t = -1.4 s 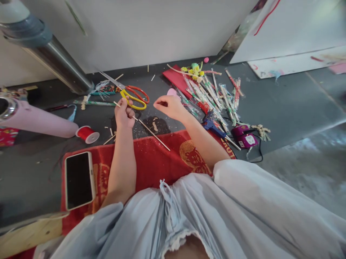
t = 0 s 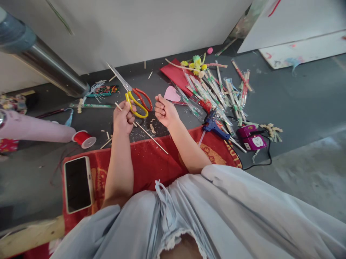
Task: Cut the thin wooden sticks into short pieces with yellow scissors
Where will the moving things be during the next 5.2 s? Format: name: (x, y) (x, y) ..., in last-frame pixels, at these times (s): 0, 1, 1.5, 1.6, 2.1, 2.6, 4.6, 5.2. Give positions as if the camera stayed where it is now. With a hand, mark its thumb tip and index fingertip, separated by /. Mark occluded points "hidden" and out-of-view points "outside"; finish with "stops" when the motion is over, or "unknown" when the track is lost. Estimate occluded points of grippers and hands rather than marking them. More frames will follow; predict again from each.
yellow and red handled scissors: (131, 94) (148, 94) (161, 87) (163, 86) (165, 85) (164, 86) (155, 95) (137, 111)
thin wooden stick: (126, 114) hidden hidden (143, 115) (145, 120) (146, 123) (114, 103) (117, 101)
left hand: (130, 100)/(132, 102) (140, 104)/(145, 109) (146, 110)/(147, 113) (149, 115)/(149, 116) (150, 121)/(151, 122) (151, 124)/(150, 125) (117, 107)/(117, 102) (118, 105)/(123, 105)
right hand: (158, 94)/(157, 99) (149, 108)/(152, 95) (156, 100)/(160, 94) (158, 100)/(161, 94) (157, 98)/(161, 97) (157, 97)/(161, 94) (148, 102)/(150, 100) (135, 121)/(139, 109)

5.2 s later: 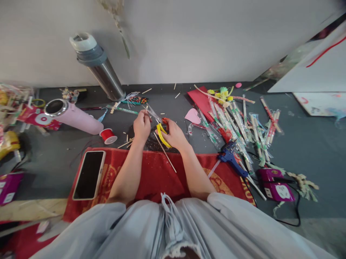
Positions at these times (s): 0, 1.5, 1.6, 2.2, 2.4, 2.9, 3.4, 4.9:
yellow and red handled scissors: (159, 122) (162, 123) (162, 123) (168, 118) (171, 116) (171, 116) (171, 116) (166, 123)
thin wooden stick: (146, 110) (152, 116) (152, 116) (154, 109) (158, 103) (156, 101) (154, 103) (156, 114)
left hand: (146, 114)/(150, 114) (153, 116)/(156, 115) (153, 116)/(156, 118) (157, 119)/(157, 115) (168, 123)/(164, 117) (172, 142)/(171, 110) (174, 143)/(172, 113) (154, 116)/(156, 117)
right hand: (156, 131)/(162, 121) (159, 130)/(164, 121) (160, 130)/(165, 122) (164, 122)/(169, 124) (166, 120)/(169, 122) (164, 120)/(166, 121) (163, 121)/(166, 124) (161, 127)/(167, 125)

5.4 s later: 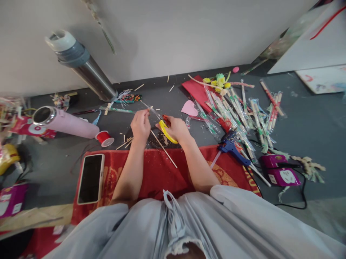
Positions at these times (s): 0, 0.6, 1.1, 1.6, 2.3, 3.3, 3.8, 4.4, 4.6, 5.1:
yellow and red handled scissors: (161, 119) (170, 111) (169, 111) (167, 113) (159, 118) (159, 119) (159, 119) (159, 119) (159, 119) (168, 112)
thin wooden stick: (149, 110) (154, 98) (153, 101) (150, 104) (142, 113) (141, 113) (140, 112) (140, 113) (140, 113) (150, 100)
left hand: (146, 113)/(150, 112) (174, 132)/(167, 108) (179, 139)/(169, 110) (173, 135)/(165, 105) (146, 108)/(146, 107) (144, 104)/(147, 107) (142, 103)/(147, 111) (144, 105)/(147, 110) (143, 105)/(146, 110) (178, 141)/(171, 106)
right hand: (156, 125)/(163, 122) (162, 113)/(166, 122) (162, 114)/(163, 122) (159, 117)/(164, 122) (153, 124)/(160, 121) (153, 123)/(161, 125) (151, 124)/(159, 121) (152, 123)/(160, 123) (152, 124)/(160, 124) (161, 115)/(163, 122)

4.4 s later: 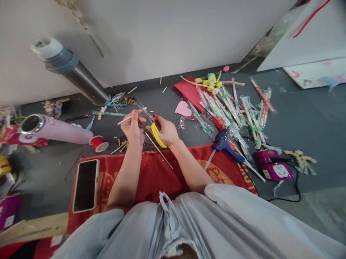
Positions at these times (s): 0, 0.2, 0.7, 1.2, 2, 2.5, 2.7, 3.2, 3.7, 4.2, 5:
yellow and red handled scissors: (152, 122) (152, 122) (160, 114) (159, 114) (153, 119) stops
thin wooden stick: (132, 117) (132, 117) (142, 103) (139, 104) (133, 114) (132, 114) (132, 113) (132, 114) stops
left hand: (135, 108)/(139, 113) (134, 109)/(138, 113) (171, 143)/(163, 108) (170, 141)/(162, 108) (137, 111)/(137, 110) (134, 110)/(138, 111) (135, 110)/(138, 111) (135, 109)/(138, 111) (136, 110)/(138, 111) (137, 107)/(141, 113) (137, 107)/(141, 113)
right hand: (145, 126)/(154, 125) (145, 127)/(154, 127) (154, 118)/(157, 124) (150, 119)/(155, 124) (146, 125)/(154, 121) stops

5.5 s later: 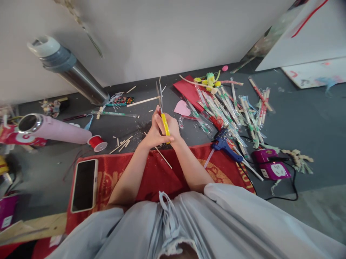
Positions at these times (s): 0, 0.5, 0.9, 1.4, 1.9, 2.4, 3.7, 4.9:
yellow and red handled scissors: (162, 112) (161, 113) (159, 113) (153, 116) (151, 119) (153, 116) (164, 109) (161, 111)
thin wooden stick: (143, 101) (142, 103) (141, 104) (133, 112) (132, 113) (135, 113) (146, 99) (144, 104)
left hand: (170, 141)/(162, 109) (170, 140)/(162, 111) (163, 132)/(157, 107) (133, 107)/(137, 110) (130, 108)/(137, 114) (134, 106)/(139, 111) (176, 142)/(164, 109) (151, 115)/(152, 114)
right hand: (152, 115)/(157, 123) (150, 116)/(155, 123) (151, 117)/(158, 122) (145, 125)/(152, 118) (144, 128)/(152, 117) (145, 124)/(153, 117) (156, 114)/(157, 120) (154, 116)/(161, 119)

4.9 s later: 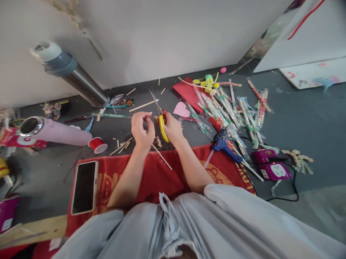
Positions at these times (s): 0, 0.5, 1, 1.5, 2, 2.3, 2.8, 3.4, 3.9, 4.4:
yellow and red handled scissors: (161, 113) (154, 119) stops
thin wooden stick: (144, 106) (141, 112) (141, 112) (141, 111) (140, 110) (140, 112) stops
left hand: (151, 117)/(152, 116) (140, 115)/(140, 118) (140, 113)/(143, 115) (141, 115)/(142, 116) (139, 115)/(141, 117) (138, 114)/(141, 116) (138, 115)/(138, 114) (138, 114)/(143, 118) (140, 114)/(143, 117) (141, 116)/(142, 115)
right hand: (153, 117)/(161, 120) (147, 127)/(155, 117) (147, 129)/(156, 117) (146, 131)/(156, 117) (145, 127)/(155, 118) stops

